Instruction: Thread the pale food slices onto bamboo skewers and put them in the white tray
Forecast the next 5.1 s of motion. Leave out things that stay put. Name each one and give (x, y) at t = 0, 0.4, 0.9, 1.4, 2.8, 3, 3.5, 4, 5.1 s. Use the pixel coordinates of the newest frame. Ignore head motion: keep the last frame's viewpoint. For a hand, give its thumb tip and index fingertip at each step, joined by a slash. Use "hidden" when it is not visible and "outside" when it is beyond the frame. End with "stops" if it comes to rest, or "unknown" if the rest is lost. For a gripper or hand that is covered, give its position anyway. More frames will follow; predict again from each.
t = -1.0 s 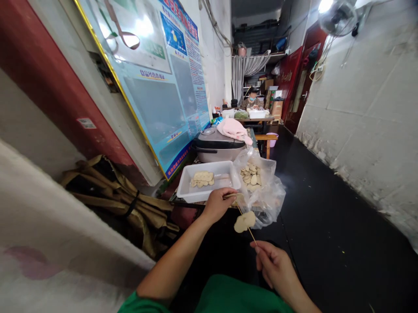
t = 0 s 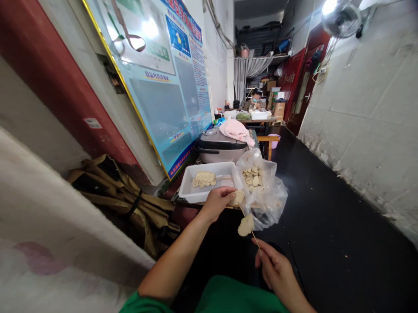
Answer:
bamboo skewer with pale slices: (249, 227) (250, 228) (251, 225) (254, 224) (257, 220) (254, 219) (248, 221) (253, 217) (257, 226)
pale notched food slice: (238, 197) (238, 199) (241, 199) (243, 198) (249, 201) (249, 199) (245, 202) (249, 197) (255, 214)
left hand: (238, 195)/(238, 191) (240, 196)/(239, 192) (243, 197)/(241, 194) (242, 197)/(241, 193) (246, 197)/(243, 192) (245, 196)/(246, 193) (246, 197)/(245, 194) (244, 201)/(251, 199) (250, 206)/(257, 208)
right hand: (259, 249)/(251, 240) (262, 253)/(253, 243) (261, 250)/(253, 242) (264, 248)/(256, 240) (265, 244)/(258, 235) (260, 242)/(254, 234) (254, 243)/(248, 236) (256, 237)/(251, 232) (257, 237)/(252, 245)

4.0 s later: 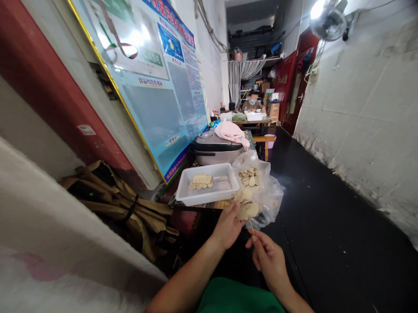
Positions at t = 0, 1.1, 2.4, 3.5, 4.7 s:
bamboo skewer with pale slices: (249, 217) (253, 225) (256, 226) (255, 229) (256, 230)
pale notched food slice: (244, 197) (250, 213) (253, 214) (250, 215) (250, 216)
left hand: (239, 200)/(246, 199) (245, 206)/(252, 207) (253, 208)/(256, 207) (251, 211)/(255, 206) (247, 207)/(254, 208)
right hand: (252, 235)/(247, 231) (253, 235)/(249, 243) (255, 235)/(253, 245) (259, 238)/(256, 247) (257, 240)/(254, 250)

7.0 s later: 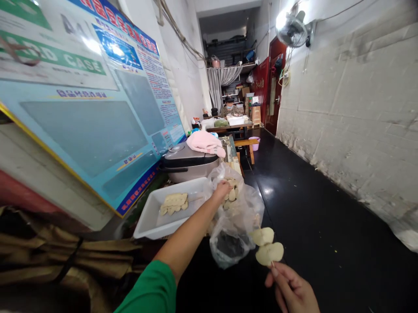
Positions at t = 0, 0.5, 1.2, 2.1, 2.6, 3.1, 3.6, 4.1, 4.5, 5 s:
bamboo skewer with pale slices: (268, 252) (224, 281) (211, 282) (209, 283) (208, 284) (209, 281) (210, 279) (211, 279) (212, 281) (212, 283)
pale notched food slice: (263, 237) (217, 261) (203, 265) (201, 266) (202, 266) (202, 263) (204, 261) (204, 262) (206, 264) (205, 267)
pale oval food slice: hidden (202, 211) (186, 225) (185, 229) (188, 228) (190, 229) (194, 233) (192, 230) (190, 234) (192, 235)
left hand: (231, 182)/(231, 184) (200, 212)/(198, 208) (182, 226)/(185, 220) (182, 230)/(185, 223) (187, 231)/(189, 223) (189, 230)/(191, 223) (192, 235)/(195, 228) (189, 232)/(192, 226) (186, 233)/(190, 229) (187, 233)/(190, 230)
right hand: (271, 268)/(264, 275) (225, 298)/(224, 311) (212, 300)/outside (210, 303)/outside (210, 303)/outside (210, 300)/outside (211, 297)/outside (212, 299)/(213, 310) (216, 304)/(214, 300) (215, 305)/outside

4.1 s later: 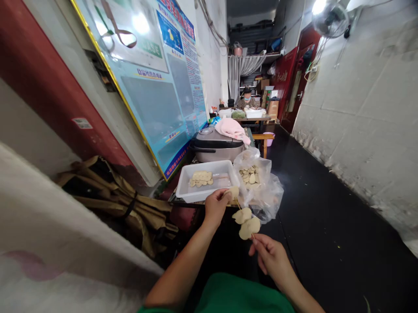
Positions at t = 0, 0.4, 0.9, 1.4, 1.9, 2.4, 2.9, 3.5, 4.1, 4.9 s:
pale oval food slice: (232, 193) (232, 194) (234, 195) (237, 196) (237, 197) (238, 198) (241, 199) (239, 198) (244, 201) (245, 200)
left hand: (231, 193)/(230, 190) (232, 192)/(230, 191) (232, 192)/(231, 192) (235, 193)/(234, 193) (235, 193)/(235, 193) (234, 195)/(235, 194) (238, 197)/(236, 196) (235, 194)/(237, 191) (242, 198)/(242, 195) (244, 199)/(247, 197)
right hand: (252, 237)/(250, 246) (255, 241)/(248, 242) (254, 241)/(250, 249) (255, 238)/(251, 245) (256, 240)/(252, 250) (257, 241)/(260, 258) (258, 239)/(259, 255) (252, 238)/(246, 241) (252, 235)/(246, 234) (255, 234)/(248, 238)

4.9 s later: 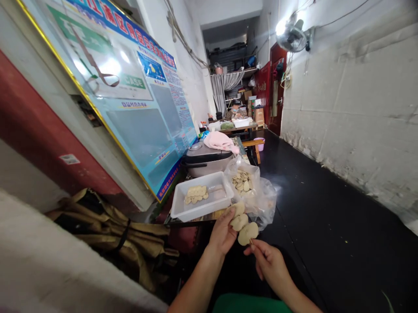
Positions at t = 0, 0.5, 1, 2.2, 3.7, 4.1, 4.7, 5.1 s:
bamboo skewer with pale slices: (247, 232) (247, 234) (251, 228) hidden hidden hidden (284, 219) (269, 228)
pale notched food slice: (240, 222) (240, 224) (245, 218) hidden hidden hidden (280, 211) (263, 220)
pale oval food slice: (237, 210) (236, 211) (242, 207) hidden hidden hidden (276, 200) (258, 207)

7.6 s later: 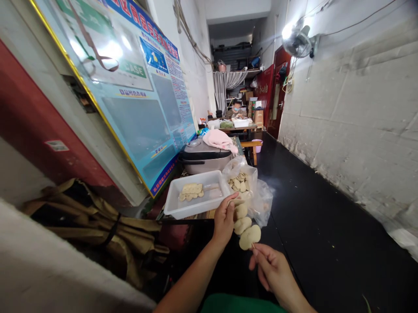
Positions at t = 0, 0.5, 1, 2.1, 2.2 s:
pale oval food slice: (240, 211) (236, 213) (235, 214) (232, 215) (231, 215)
pale oval food slice: (236, 200) (231, 199) (229, 201) (225, 202) (224, 202)
left hand: (233, 202)/(238, 195) (228, 201)/(227, 198) (228, 201)/(224, 200) (222, 201)/(222, 201) (222, 201)/(222, 201)
right hand: (252, 246)/(249, 258) (250, 247)/(246, 256) (250, 247)/(246, 255) (248, 247)/(241, 250) (248, 248)/(241, 250)

